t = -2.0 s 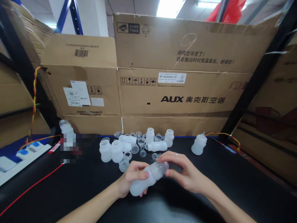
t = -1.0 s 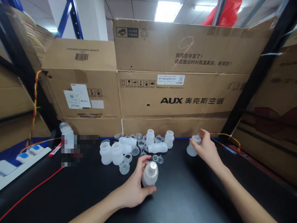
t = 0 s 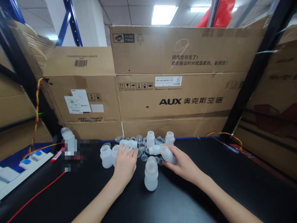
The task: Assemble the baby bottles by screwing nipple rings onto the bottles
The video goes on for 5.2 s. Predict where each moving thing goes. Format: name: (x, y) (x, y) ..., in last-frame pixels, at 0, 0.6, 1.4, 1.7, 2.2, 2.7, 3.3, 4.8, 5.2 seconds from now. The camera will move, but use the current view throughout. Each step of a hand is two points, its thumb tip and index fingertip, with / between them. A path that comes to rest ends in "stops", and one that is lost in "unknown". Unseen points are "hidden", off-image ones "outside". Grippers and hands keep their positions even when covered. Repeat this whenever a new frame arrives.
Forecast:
capped baby bottle: (151, 174) (151, 174) (151, 174) (151, 174) (151, 174) (151, 174) (151, 174) (150, 167) (161, 174)
baby bottle with nipple: (168, 155) (166, 157) (164, 162) (161, 160) (156, 159) (155, 158) (161, 155) (165, 167) (171, 168)
clear dome cap: (138, 152) (139, 153) (143, 159) (145, 158) (143, 158) (140, 157) (144, 152) (166, 155) hidden
left hand: (133, 157)/(138, 151) (131, 158)/(140, 148) (142, 162)/(146, 155) (142, 162)/(151, 154) (143, 163)/(152, 153) (149, 153)/(150, 153) (146, 151)/(145, 149) (154, 177)/(153, 165) (164, 188)/(163, 175)
right hand: (166, 163)/(163, 147) (165, 165)/(160, 151) (162, 170)/(158, 155) (159, 169)/(154, 154) (158, 162)/(149, 152) (158, 160)/(150, 151) (160, 159)/(158, 147) (163, 184)/(158, 153) (159, 165)/(158, 157)

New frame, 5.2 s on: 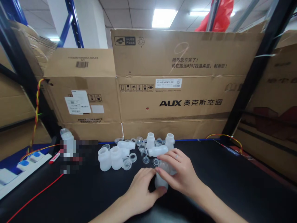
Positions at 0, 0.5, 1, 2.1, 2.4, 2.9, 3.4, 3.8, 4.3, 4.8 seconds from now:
capped baby bottle: (161, 177) (190, 149) (196, 145) stops
baby bottle with nipple: (172, 170) (203, 156) (208, 148) stops
translucent screw ring: (133, 157) (133, 157) (133, 157) (133, 157) (139, 157) (148, 167) (150, 169) (152, 172) (154, 172) (154, 174)
clear silicone nipple: hidden (161, 163) (161, 163) (162, 159) (165, 156) (157, 167) (157, 169) (153, 172) (155, 171) (155, 174)
left hand: (164, 191)/(163, 177) (156, 191)/(158, 178) (155, 191)/(159, 181) (133, 163)/(135, 155) (138, 164)/(139, 163) (146, 163)/(152, 164) (148, 167)/(154, 168) (150, 169)/(158, 173) (155, 174)/(159, 167) (152, 176)/(155, 169)
right hand: (159, 167)/(158, 158) (189, 138)/(191, 137) (197, 134)/(200, 128) (164, 162)/(164, 160) (166, 160)/(165, 156) (155, 177)/(151, 164) (156, 170)/(152, 166) (158, 179)/(149, 164) (155, 173)/(153, 166) (154, 176)/(152, 168)

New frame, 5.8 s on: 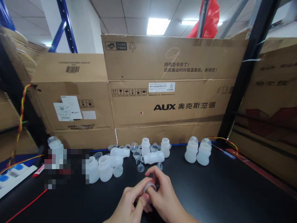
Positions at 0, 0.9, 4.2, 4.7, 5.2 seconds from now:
translucent screw ring: (149, 187) (143, 185) hidden (139, 184) (140, 180)
clear silicone nipple: (150, 186) (143, 185) hidden (134, 183) (140, 177)
frosted baby bottle: (154, 157) (154, 157) hidden (150, 189) (142, 185)
left hand: (148, 195)/(153, 179) (146, 185)/(146, 187) unknown
right hand: (149, 188)/(146, 179) (143, 188)/(141, 175) unknown

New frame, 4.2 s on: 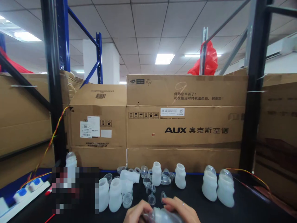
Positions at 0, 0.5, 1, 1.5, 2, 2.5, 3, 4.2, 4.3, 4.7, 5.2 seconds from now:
translucent screw ring: hidden (154, 219) (155, 213) (157, 208) (160, 210) (158, 213) (162, 214) (169, 213) (178, 199) (196, 179) (205, 178)
clear silicone nipple: hidden (147, 217) (155, 210) (162, 204) (166, 208) (164, 211) (167, 211) (177, 208) (184, 195) hidden hidden
frosted baby bottle: hidden outside (158, 221) (149, 214) (151, 215) (149, 217) (153, 220) (160, 221) (168, 210) (195, 188) (203, 188)
clear dome cap: (166, 178) (166, 178) (166, 178) (168, 180) (170, 190) (170, 200) (173, 204) (177, 208) (185, 194) (196, 175) (206, 174)

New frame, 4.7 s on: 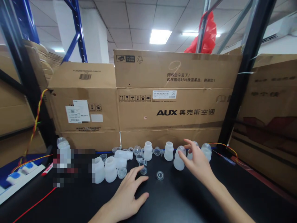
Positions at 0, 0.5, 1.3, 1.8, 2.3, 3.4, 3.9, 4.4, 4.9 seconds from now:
translucent screw ring: (181, 153) (188, 152) stops
frosted baby bottle: (180, 160) (186, 159) stops
clear dome cap: (181, 150) (190, 148) stops
clear silicone nipple: (160, 175) (160, 175) (164, 177) (161, 172) (156, 175) hidden (158, 181) (155, 177) (152, 189)
clear silicone nipple: (144, 170) (144, 170) (143, 180) (143, 180) (142, 176) stops
translucent screw ring: hidden (163, 153) (163, 153) (163, 153) (163, 153) (157, 160) (154, 172) (145, 175) (150, 190)
left hand: (145, 194)/(149, 179) (146, 188)/(145, 168) (141, 177)/(144, 178) (140, 178)/(144, 174) (132, 178)/(142, 172) (131, 182)/(140, 179) (145, 184)/(145, 171) (145, 185)/(145, 170) (149, 194)/(153, 181)
right hand: (180, 151)/(184, 141) (185, 148)/(187, 141) (167, 175)/(161, 174) (163, 171)/(160, 173) (157, 174)/(154, 173) (156, 166)/(156, 167) (159, 181)/(157, 182) (153, 179)/(152, 177) (148, 191)/(145, 178)

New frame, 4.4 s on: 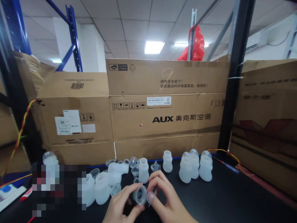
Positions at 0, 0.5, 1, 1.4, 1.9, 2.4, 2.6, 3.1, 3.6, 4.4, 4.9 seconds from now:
clear silicone nipple: (150, 197) (148, 213) (147, 220) (145, 214) (136, 198) (131, 189) (127, 186) (123, 185) (123, 184) (125, 192) (126, 197)
translucent screw ring: (140, 195) (144, 215) (145, 222) (146, 216) (137, 198) (133, 188) (131, 186) (130, 186) (129, 185) (127, 198) (133, 197)
frosted baby bottle: (143, 170) (143, 170) (143, 170) (143, 170) (143, 170) (149, 172) (146, 182) (145, 195) (143, 198) (141, 211) (153, 200)
left hand: (141, 206)/(140, 187) (144, 219)/(148, 202) outside/(153, 210) outside/(150, 204) (139, 205)/(143, 189) (136, 195)/(137, 180) (135, 190)/(131, 175) (132, 187)/(132, 179) (132, 189)/(131, 175) (130, 183)/(131, 207) (138, 207)/(137, 189)
right hand: (148, 199)/(148, 197) (144, 215)/(141, 197) (142, 217)/(141, 203) (143, 214)/(140, 205) (154, 192)/(143, 176) (149, 183)/(145, 174) (153, 190)/(146, 178) (156, 194)/(147, 186) (151, 199)/(149, 178) (159, 204)/(145, 215) (151, 197)/(150, 182)

